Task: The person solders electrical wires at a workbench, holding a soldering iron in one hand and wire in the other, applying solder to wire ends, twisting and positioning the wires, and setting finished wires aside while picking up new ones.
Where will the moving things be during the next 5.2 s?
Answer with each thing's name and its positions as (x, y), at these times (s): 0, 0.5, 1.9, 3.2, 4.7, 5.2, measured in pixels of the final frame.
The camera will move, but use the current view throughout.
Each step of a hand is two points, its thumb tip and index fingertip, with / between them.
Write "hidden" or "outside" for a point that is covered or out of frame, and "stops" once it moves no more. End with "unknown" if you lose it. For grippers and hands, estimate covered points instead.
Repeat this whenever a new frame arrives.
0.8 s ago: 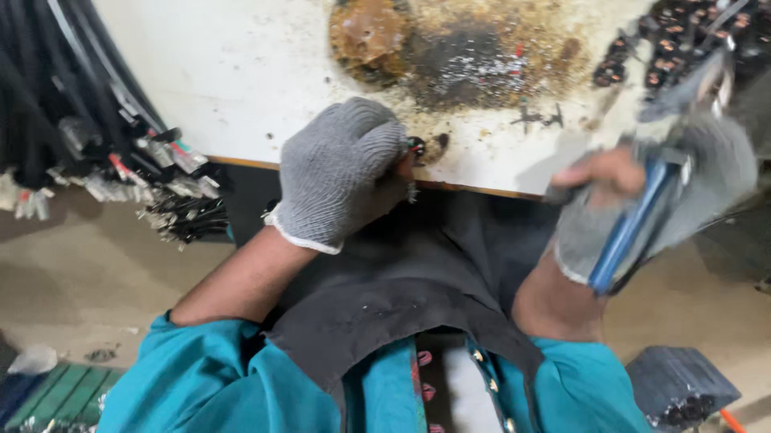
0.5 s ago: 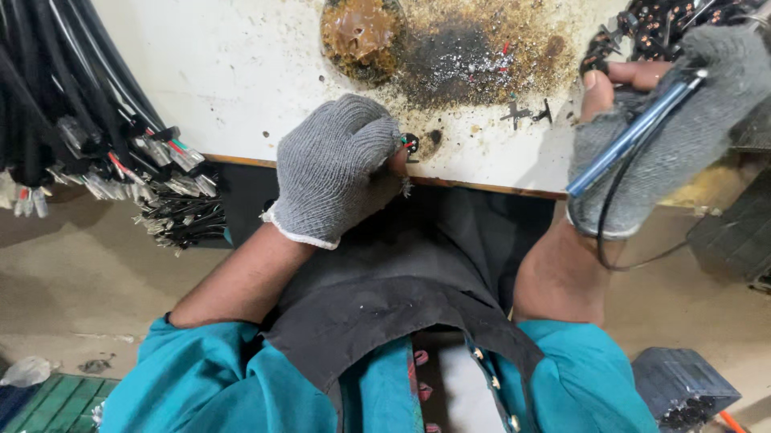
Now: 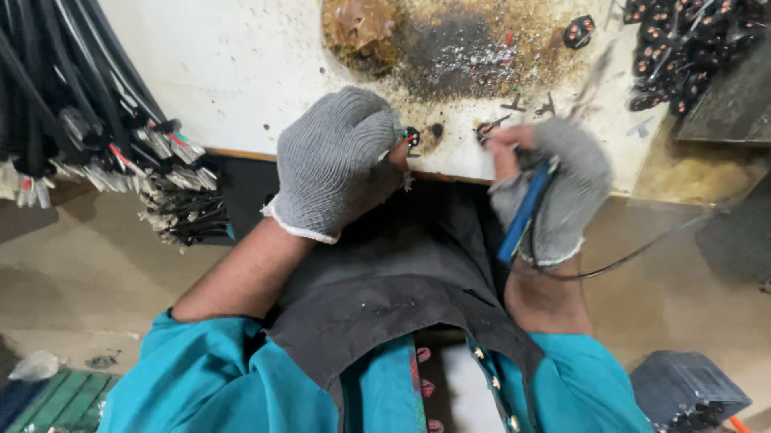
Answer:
blue-handled soldering iron: (548, 166) (508, 175) (459, 180) (586, 201) (585, 198) (573, 198)
small round black connector: (487, 132) (455, 151) (432, 129) (446, 119) stops
left hand: (404, 143)/(389, 134) (396, 158)/(388, 144) (393, 163)/(384, 144) unknown
right hand: (491, 145)/(501, 145) (468, 148)/(483, 140) (434, 154)/(435, 144) (501, 177)/(534, 141) (514, 166)/(526, 147) (508, 166)/(519, 151)

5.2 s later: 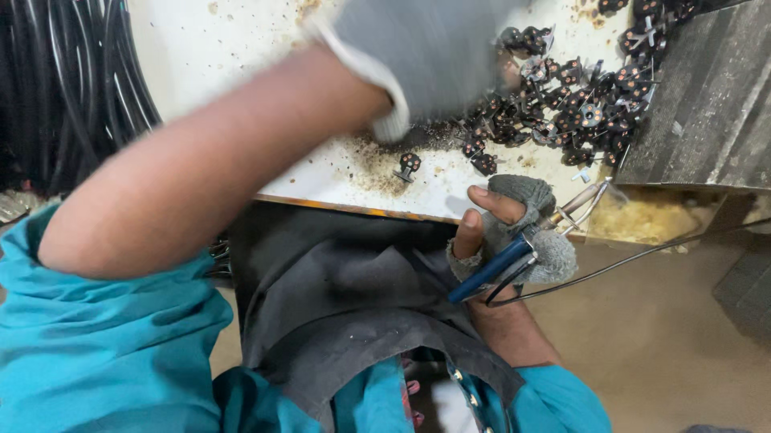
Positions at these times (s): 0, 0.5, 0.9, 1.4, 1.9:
blue-handled soldering iron: (530, 242) (480, 220) (454, 207) (462, 209) (521, 227)
right hand: (468, 213)/(480, 199) (439, 194)/(436, 175) (406, 184)/(421, 167) (405, 199)/(421, 183) (422, 216)/(433, 203)

